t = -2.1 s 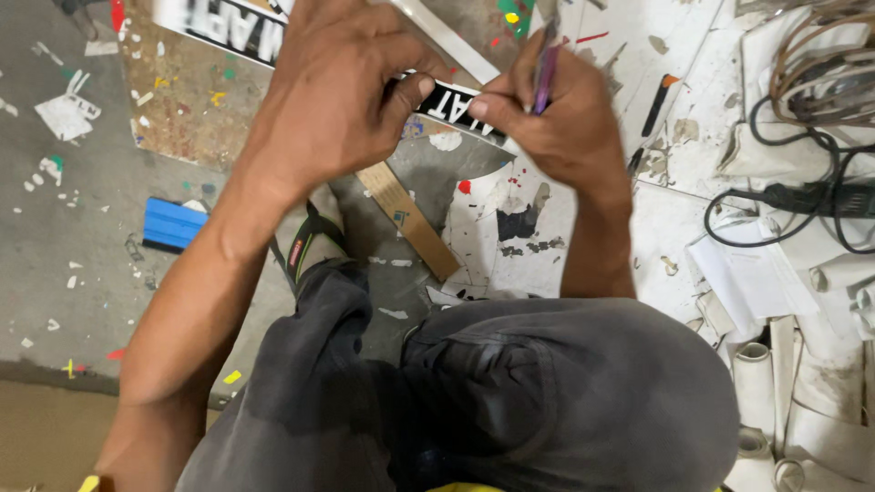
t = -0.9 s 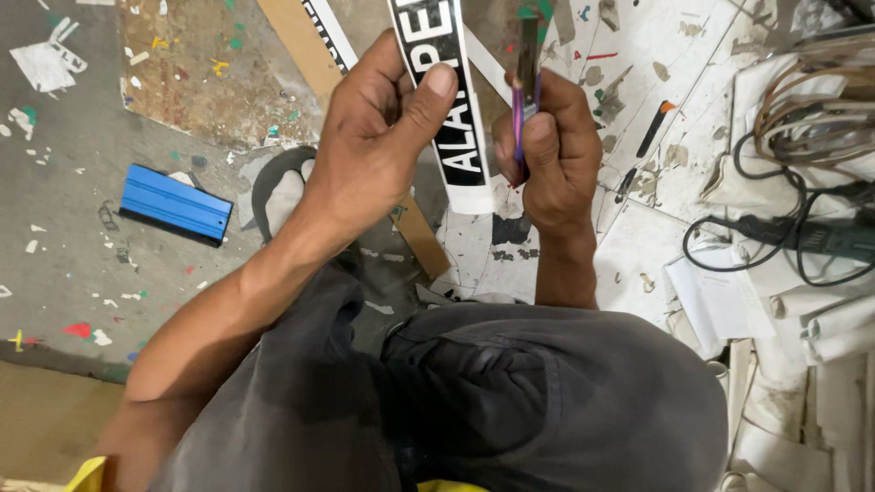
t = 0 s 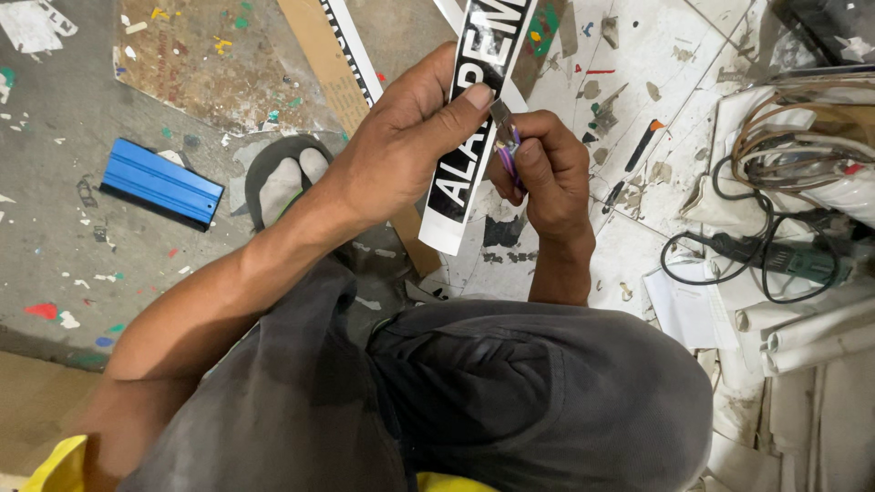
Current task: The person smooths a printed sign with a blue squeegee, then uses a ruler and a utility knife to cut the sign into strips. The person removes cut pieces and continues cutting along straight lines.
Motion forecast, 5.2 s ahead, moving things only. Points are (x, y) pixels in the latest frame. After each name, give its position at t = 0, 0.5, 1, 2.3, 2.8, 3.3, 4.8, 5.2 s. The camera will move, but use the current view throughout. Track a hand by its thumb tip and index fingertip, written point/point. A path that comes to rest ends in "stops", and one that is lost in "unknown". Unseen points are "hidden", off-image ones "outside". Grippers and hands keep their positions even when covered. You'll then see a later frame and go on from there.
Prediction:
narrow black-and-white sign strip: (495, 21) (507, 25) (512, 25) (499, 31) (497, 32) (501, 30) (416, 19) outside
purple utility knife: (507, 141) (509, 149) (511, 149) (505, 152) (500, 155) (504, 156) (606, 121) (577, 118)
left hand: (484, 91)/(515, 82) (491, 97)/(513, 82) (489, 103)/(511, 88) (483, 103)/(507, 83) (482, 101)/(504, 87) (481, 101)/(503, 81) (436, 53)/(439, 42) outside
right hand: (532, 146)/(501, 143) (533, 148)/(503, 148) (535, 152)/(502, 145) (527, 156)/(496, 150) (523, 156)/(492, 149) (525, 160)/(497, 152) (571, 119)/(554, 142) (612, 110)/(563, 120)

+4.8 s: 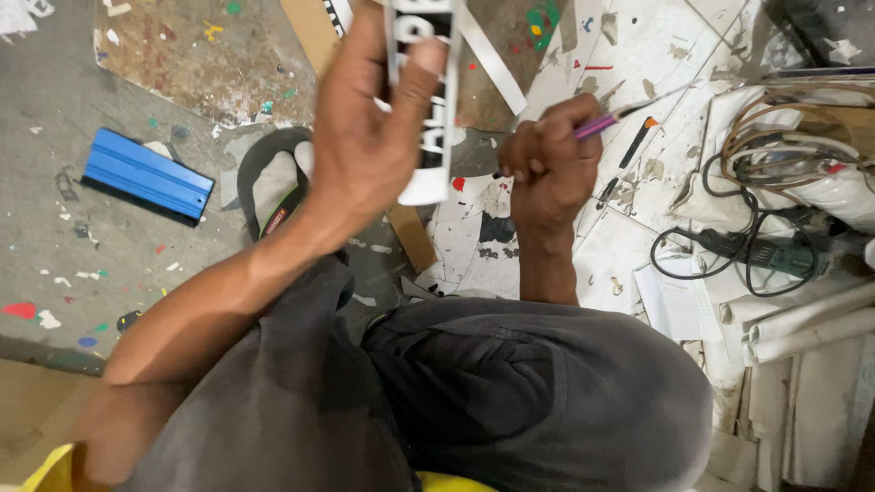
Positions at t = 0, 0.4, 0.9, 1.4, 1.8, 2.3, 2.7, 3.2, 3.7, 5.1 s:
narrow black-and-white sign strip: (421, 21) outside (246, 59) (138, 16) outside outside outside outside outside outside
sign with wide white border: (336, 14) (336, 14) (336, 14) (336, 14) (336, 14) (336, 14) outside (140, 27) (139, 55) (139, 55)
long brown ruler: (317, 41) (317, 41) (309, 56) outside outside outside outside outside (555, 43) (497, 24)
purple utility knife: (599, 124) (567, 121) (397, 159) (409, 141) (483, 170) (535, 228) (531, 220) (530, 217) (544, 239) (521, 230)
left hand: (442, 55)/(442, 44) outside (243, 82)/(214, 65) (142, 42)/(116, 6) (180, 4)/outside outside (325, 69)/outside (229, 39)/outside outside outside
right hand: (566, 122)/(548, 144) (600, 114)/(553, 123) (377, 176)/(404, 152) (377, 175)/(405, 145) (441, 189)/(473, 171) (488, 224)/(527, 217) (486, 216)/(525, 212) (482, 213)/(522, 209) (489, 233)/(533, 226) (469, 232)/(511, 223)

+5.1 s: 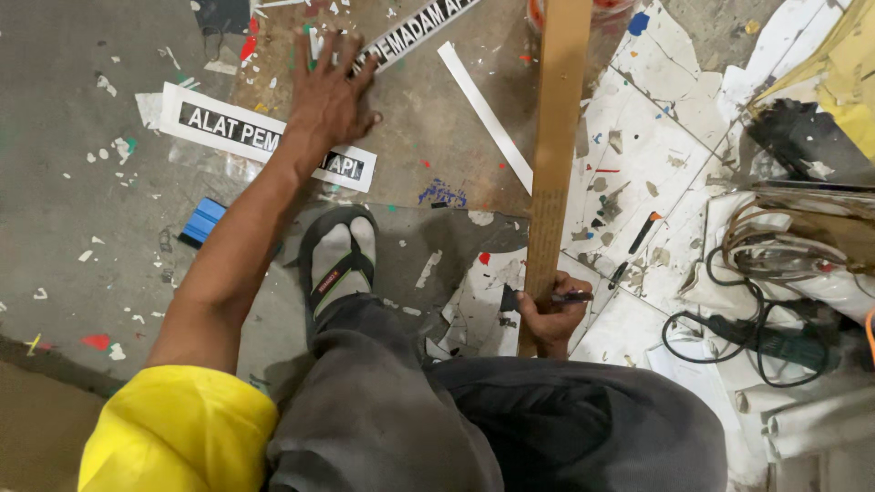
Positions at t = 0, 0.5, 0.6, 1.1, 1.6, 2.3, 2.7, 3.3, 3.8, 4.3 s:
narrow black-and-white sign strip: (407, 34) (437, 81) (433, 81) (440, 83) (440, 83) hidden hidden hidden hidden hidden
long brown ruler: (556, 123) (530, 133) (534, 129) (482, 134) (476, 159) (478, 163) (480, 168) (485, 178) stops
purple utility knife: (570, 297) (562, 289) (562, 288) (527, 265) (515, 246) (516, 257) (511, 261) (511, 267) (512, 272) (535, 253)
left hand: (378, 113)/(379, 55) (438, 122)/(437, 94) (441, 122)/(439, 69) (418, 102)/(390, 56) (443, 118)/(410, 57) (447, 120)/(430, 75) (456, 132)/(424, 75) (459, 135)/(435, 88) (457, 139)/(434, 97) (465, 162)/(430, 99)
right hand: (522, 296)/(561, 290) (514, 290)/(551, 281) (514, 290)/(551, 281) (491, 269)/(520, 256) (504, 253)/(523, 240) (506, 259)/(524, 254) (507, 260)/(521, 258) (508, 263)/(522, 255) (511, 262)/(524, 256) (523, 253)/(536, 237)

